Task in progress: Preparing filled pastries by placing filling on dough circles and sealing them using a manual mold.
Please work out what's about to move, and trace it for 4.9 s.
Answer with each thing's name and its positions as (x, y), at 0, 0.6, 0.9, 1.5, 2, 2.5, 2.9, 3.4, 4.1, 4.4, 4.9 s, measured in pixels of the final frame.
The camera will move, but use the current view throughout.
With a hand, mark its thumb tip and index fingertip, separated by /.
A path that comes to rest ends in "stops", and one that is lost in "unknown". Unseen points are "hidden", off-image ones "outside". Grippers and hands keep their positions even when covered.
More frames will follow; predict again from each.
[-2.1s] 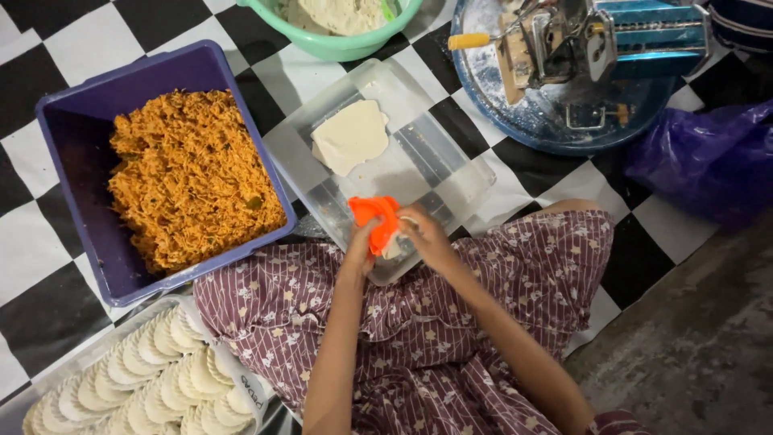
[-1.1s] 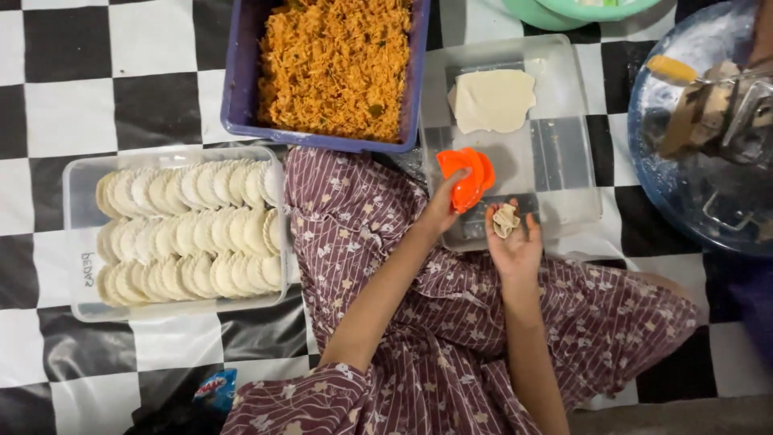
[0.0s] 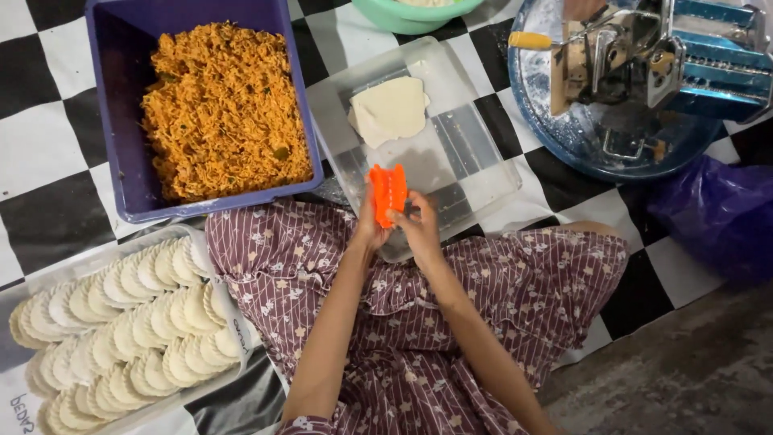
orange plastic pastry mold: (388, 195) (426, 224) (410, 208) (417, 205) (422, 205) (406, 199) (402, 201) (403, 193) (394, 190) stops
half-moon crimped pastry: hidden hidden hidden (414, 202) (408, 200) (419, 200) (431, 199) (420, 221) (423, 215) (423, 210) (431, 193)
left hand: (362, 174)/(396, 181) (425, 197)/(428, 189) (400, 184)/(416, 196) (401, 200)/(400, 195) (388, 192)/(394, 187) (400, 196)/(395, 180) (393, 194)/(388, 183) (425, 199)/(419, 189) (420, 199)/(409, 186) (415, 198)/(413, 196) (417, 203)/(406, 195)
right hand: (386, 209)/(402, 193) (430, 192)/(428, 196) (424, 192)/(420, 191) (443, 193)/(442, 189) (458, 186)/(456, 182) (420, 196)/(422, 189) (435, 194)/(435, 191) (416, 219)/(422, 208) (423, 208)/(427, 200) (426, 202)/(426, 197) (439, 194)/(434, 187)

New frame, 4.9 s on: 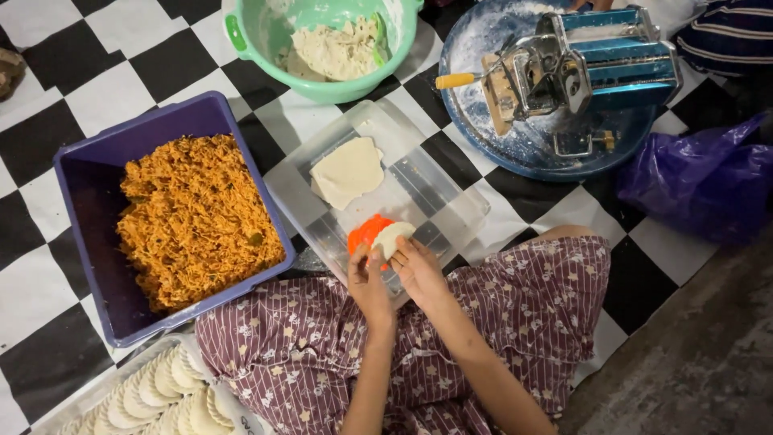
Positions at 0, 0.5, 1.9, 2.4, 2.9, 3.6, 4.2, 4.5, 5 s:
half-moon crimped pastry: (393, 237) (388, 236) outside outside outside outside outside stops
left hand: (382, 250)/(371, 245) (370, 254)/(369, 251) outside outside (156, 431)/outside (155, 432)/outside outside outside outside
right hand: (399, 236)/(394, 231) (394, 235)/(394, 232) (432, 233)/(427, 231) (425, 237)/(419, 238) stops

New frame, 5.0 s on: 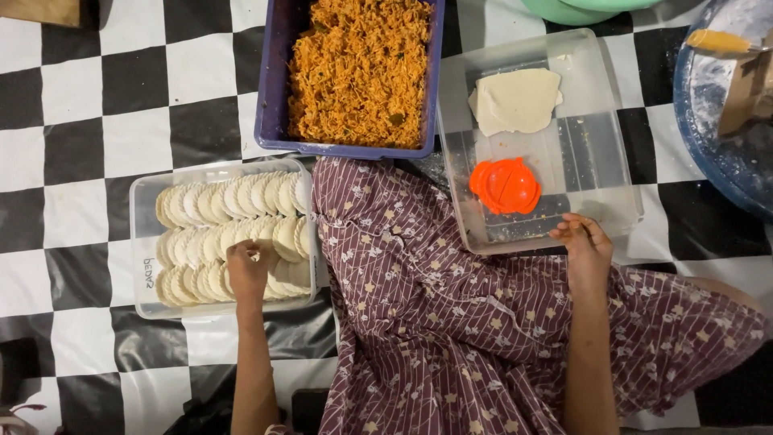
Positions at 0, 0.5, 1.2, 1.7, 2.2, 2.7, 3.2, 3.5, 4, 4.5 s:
flat dough sheet: (516, 101) (516, 101) (516, 101) (516, 101) (516, 101) (520, 135) (522, 187) (509, 225) (507, 198) (506, 199)
left hand: (266, 250)/(257, 248) (258, 143)/(262, 139) (459, 179)/(448, 176) (483, 208)/(483, 200) (481, 209)/(483, 203) (486, 193)/(486, 184) (506, 175)/(509, 176) (503, 215)/(506, 212) (492, 187)/(485, 180) (482, 191)/(474, 181)
right hand: (576, 219)/(567, 215) (576, 217)/(566, 214) (521, 189)/(522, 176) (535, 125)/(531, 101) (537, 103)/(525, 96) (537, 127)/(528, 118) (573, 174)/(561, 169) (534, 199)/(528, 206) (526, 179)/(534, 181) (527, 181)/(539, 179)

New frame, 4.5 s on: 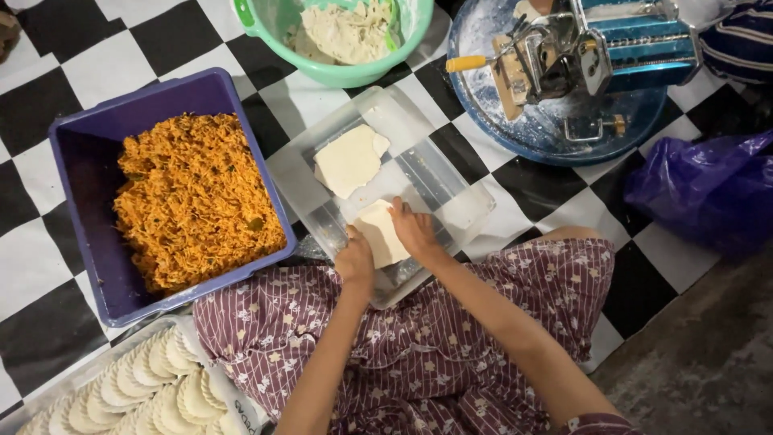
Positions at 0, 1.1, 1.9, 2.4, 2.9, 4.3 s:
orange plastic pastry mold: hidden (358, 218) (372, 210) (432, 204) hidden (346, 224)
flat dough sheet: (382, 233) (387, 224) (402, 214) (399, 204) (373, 217) (375, 224)
pinch of orange shredded filling: hidden hidden hidden (262, 189) (377, 214) (367, 232)
left hand: (358, 237)/(347, 232) (369, 211)/(369, 224) (332, 217)/(341, 226) (321, 218)/(336, 219) (345, 212)/(361, 207) (350, 222)/(365, 211)
right hand: (389, 211)/(397, 205) (407, 175)/(407, 176) (223, 212)/(227, 210) (262, 184)/(253, 174) (377, 212)/(370, 206) (371, 248)/(369, 247)

